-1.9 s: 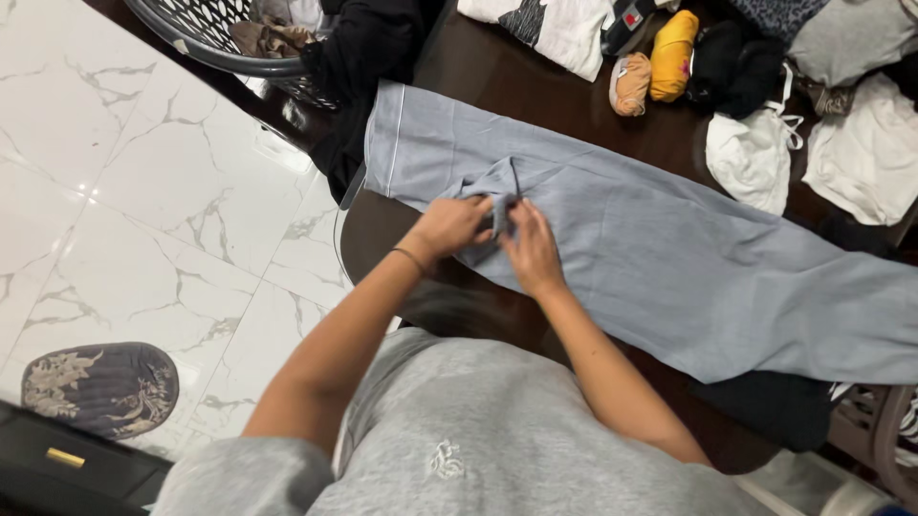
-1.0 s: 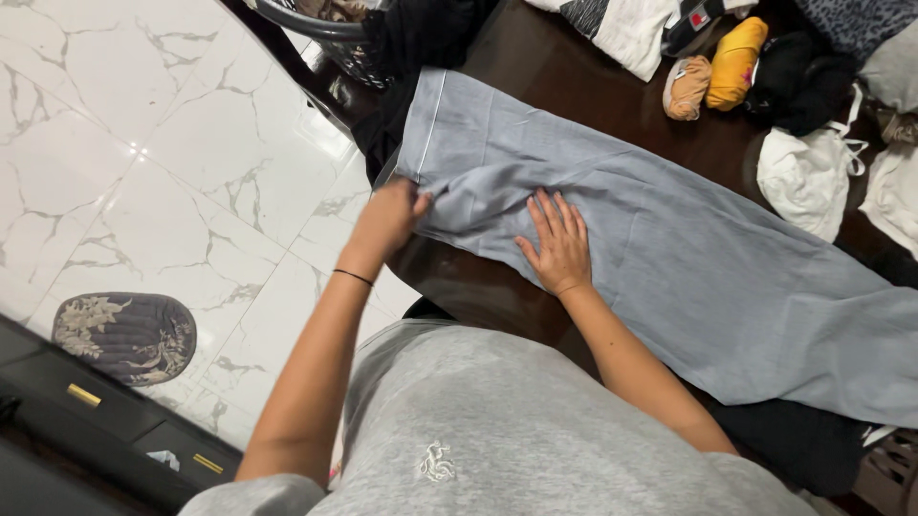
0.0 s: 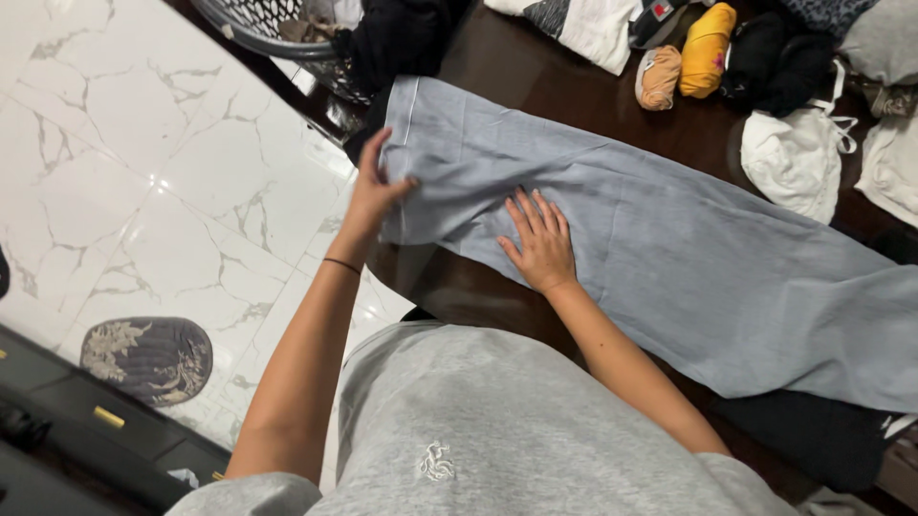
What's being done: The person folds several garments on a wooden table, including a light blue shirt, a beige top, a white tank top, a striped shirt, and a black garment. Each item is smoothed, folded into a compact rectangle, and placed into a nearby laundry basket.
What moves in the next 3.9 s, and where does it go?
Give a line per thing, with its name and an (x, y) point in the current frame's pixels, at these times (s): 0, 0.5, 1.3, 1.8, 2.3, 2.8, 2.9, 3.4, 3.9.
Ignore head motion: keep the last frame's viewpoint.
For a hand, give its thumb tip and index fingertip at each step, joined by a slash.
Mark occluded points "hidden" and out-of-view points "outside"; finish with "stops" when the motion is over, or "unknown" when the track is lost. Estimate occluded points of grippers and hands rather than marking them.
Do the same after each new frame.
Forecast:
light blue pajama pants: (674, 251) (690, 266) (742, 278) (710, 270) (678, 250) (601, 231) (601, 234) (585, 227) (556, 211)
left hand: (416, 183)/(392, 135) (404, 145)/(378, 131) (679, 192)/(690, 149) (616, 249)/(600, 209) (535, 190)/(528, 182) (498, 223)/(499, 181) (502, 224)/(501, 182) (555, 213)/(570, 218) (510, 142)/(528, 122)
right hand: (499, 239)/(510, 200) (535, 250)/(551, 212) (848, 299)/(810, 278) (817, 329)/(849, 324) (786, 318)/(840, 314) (688, 304)/(761, 286) (678, 302)/(762, 287) (680, 253)/(712, 251) (597, 242)/(633, 228)

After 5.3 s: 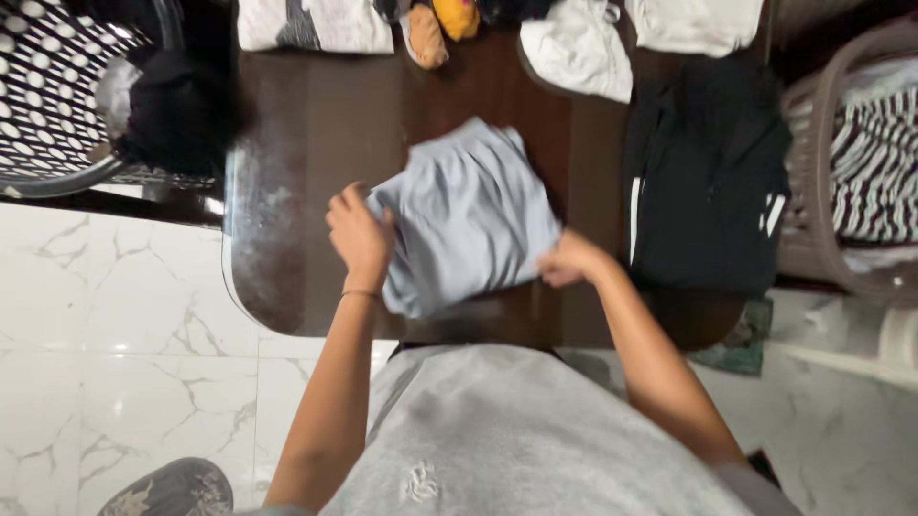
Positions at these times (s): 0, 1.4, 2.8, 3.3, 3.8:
light blue pajama pants: (462, 218) outside stops
beige underwear: (58, 188) (58, 188) (58, 188) (202, 184) (40, 133)
left hand: (395, 212)/(360, 192) (758, 254)/(773, 223) (168, 204)/(166, 192) (272, 215)/(256, 189) (219, 236)/(222, 226)
right hand: (538, 265)/(539, 244) (837, 232)/(856, 220) (290, 220)/(279, 210) (277, 225)/(270, 216) (270, 213)/(274, 170)

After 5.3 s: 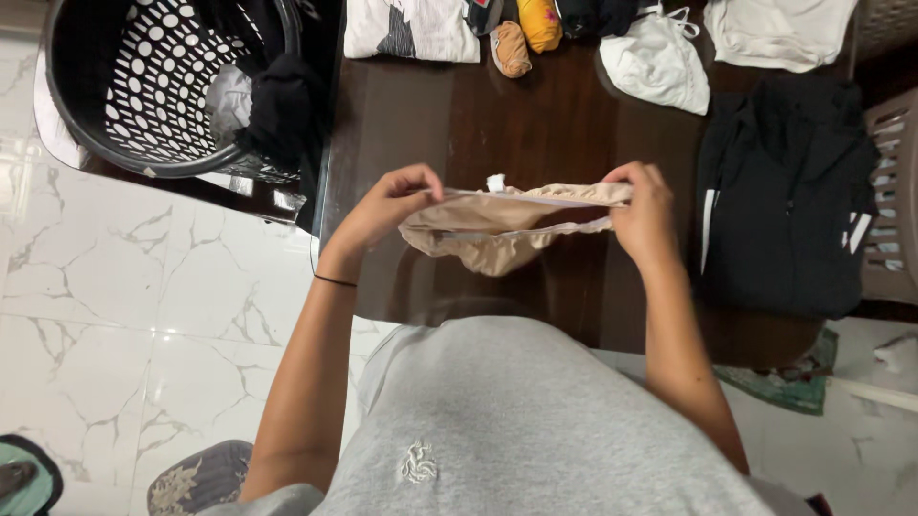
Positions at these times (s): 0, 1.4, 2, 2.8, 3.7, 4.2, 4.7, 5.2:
beige underwear: (502, 226) (504, 272) (455, 194) (529, 255) (540, 211) (540, 199) (549, 226) (521, 202)
left hand: (437, 198)/(445, 200) (493, 171)/(501, 173) (432, 238)/(431, 206) (467, 218)/(479, 197) (495, 216)/(503, 197) (479, 208)/(499, 187) (500, 237)/(509, 239) (403, 117)/(424, 126)
right hand: (619, 197)/(611, 180) (530, 286)/(515, 274) (550, 252)/(541, 228) (576, 249)/(571, 256) (604, 223)/(606, 214) (619, 220)/(609, 210) (621, 219)/(606, 214) (661, 203)/(656, 203)

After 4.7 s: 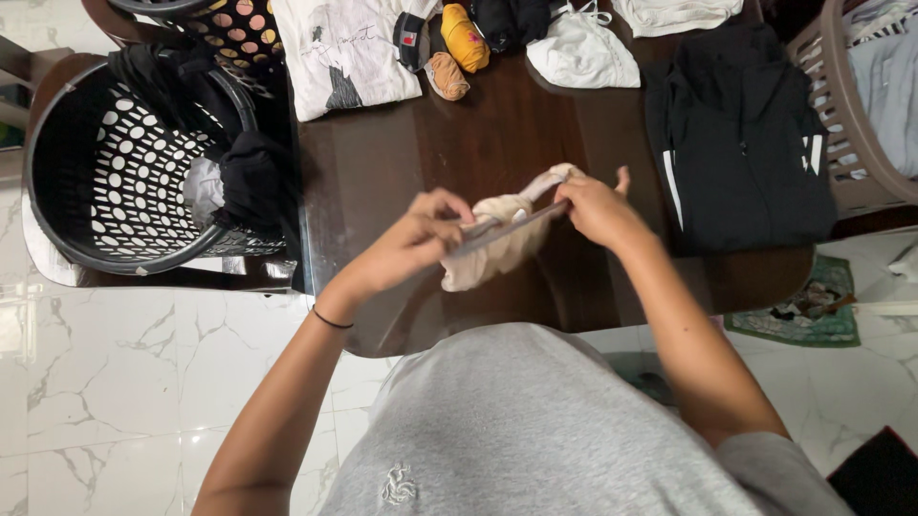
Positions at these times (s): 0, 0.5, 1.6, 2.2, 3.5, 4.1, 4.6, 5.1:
beige underwear: (502, 232) (464, 216) (488, 206) (480, 190) (465, 224) (469, 235) (473, 231) (471, 228)
left hand: (447, 254)/(458, 254) (335, 163)/(356, 167) (387, 217)/(386, 208) (382, 223)/(384, 203) (395, 263)/(387, 262) (455, 303)/(461, 285) (442, 279)/(445, 262) (459, 299)/(476, 277)
right hand: (574, 209)/(559, 208) (593, 188)/(587, 189) (596, 196)/(599, 184) (596, 188)/(602, 178) (535, 244)/(538, 238) (492, 306)/(484, 285) (498, 266)/(501, 262) (495, 284)/(487, 270)

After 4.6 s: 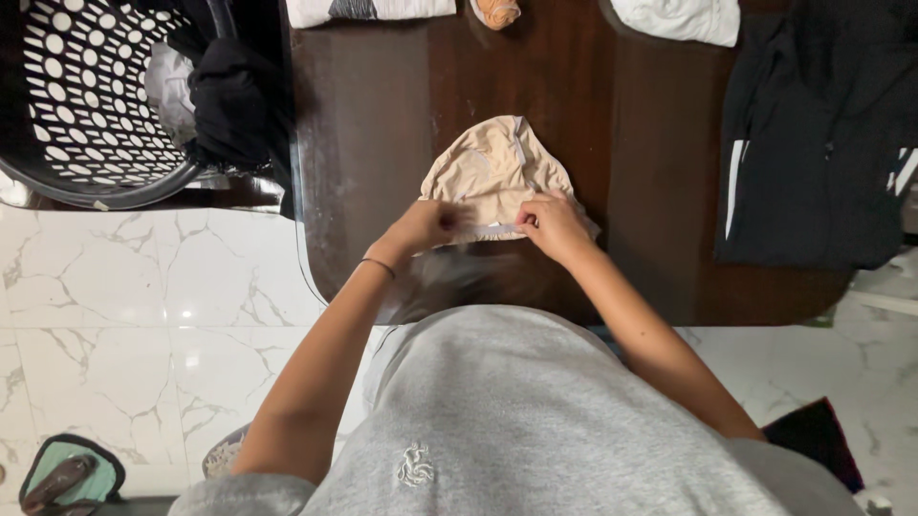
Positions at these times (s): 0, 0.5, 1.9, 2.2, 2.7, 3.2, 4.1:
beige underwear: (498, 183) (497, 182) (488, 181) (505, 176) (489, 185) (476, 181) (471, 168)
left hand: (456, 233)/(461, 214) (473, 258)/(495, 236) (456, 203)/(455, 188) (471, 153)/(472, 140) (464, 157)/(462, 142) (467, 223)/(473, 208) (442, 223)/(454, 210)
right hand: (519, 227)/(523, 222) (515, 248)/(508, 231) (476, 269)/(470, 218) (480, 274)/(473, 217) (477, 282)/(471, 224) (485, 252)/(468, 229) (524, 201)/(518, 194)

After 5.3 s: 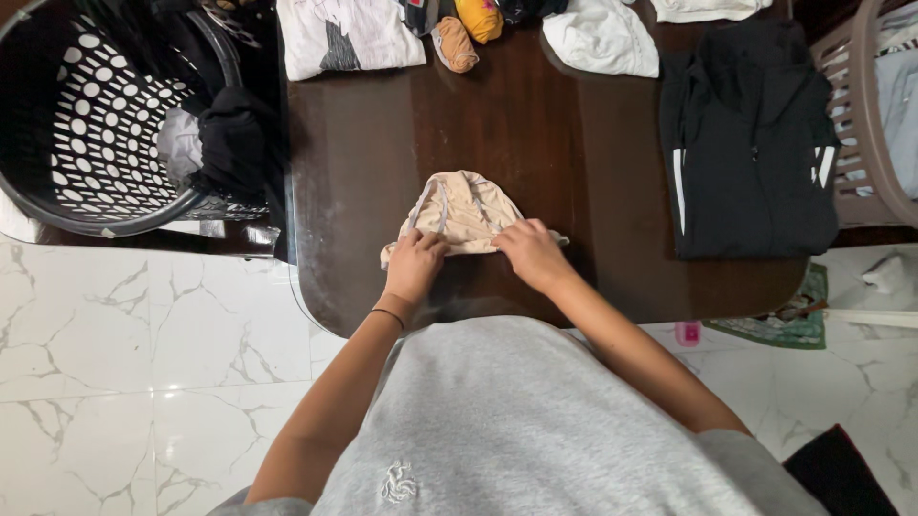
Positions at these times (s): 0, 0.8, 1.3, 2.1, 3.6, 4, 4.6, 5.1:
beige underwear: (462, 215) (460, 216) (469, 226) (464, 211) (489, 193) (492, 217) (490, 202) (495, 234)
left hand: (444, 253)/(447, 247) (455, 259)/(458, 240) (461, 261)/(468, 252) (470, 252)/(486, 240) (481, 194)/(481, 163) (477, 219)/(472, 186) (470, 212)/(473, 199) (486, 229)/(507, 215)
right hand: (507, 249)/(495, 243) (503, 244)/(499, 240) (497, 252)/(500, 247) (502, 226)/(509, 221) (476, 224)/(501, 182) (500, 219)/(498, 187) (500, 231)/(482, 202) (522, 233)/(508, 239)

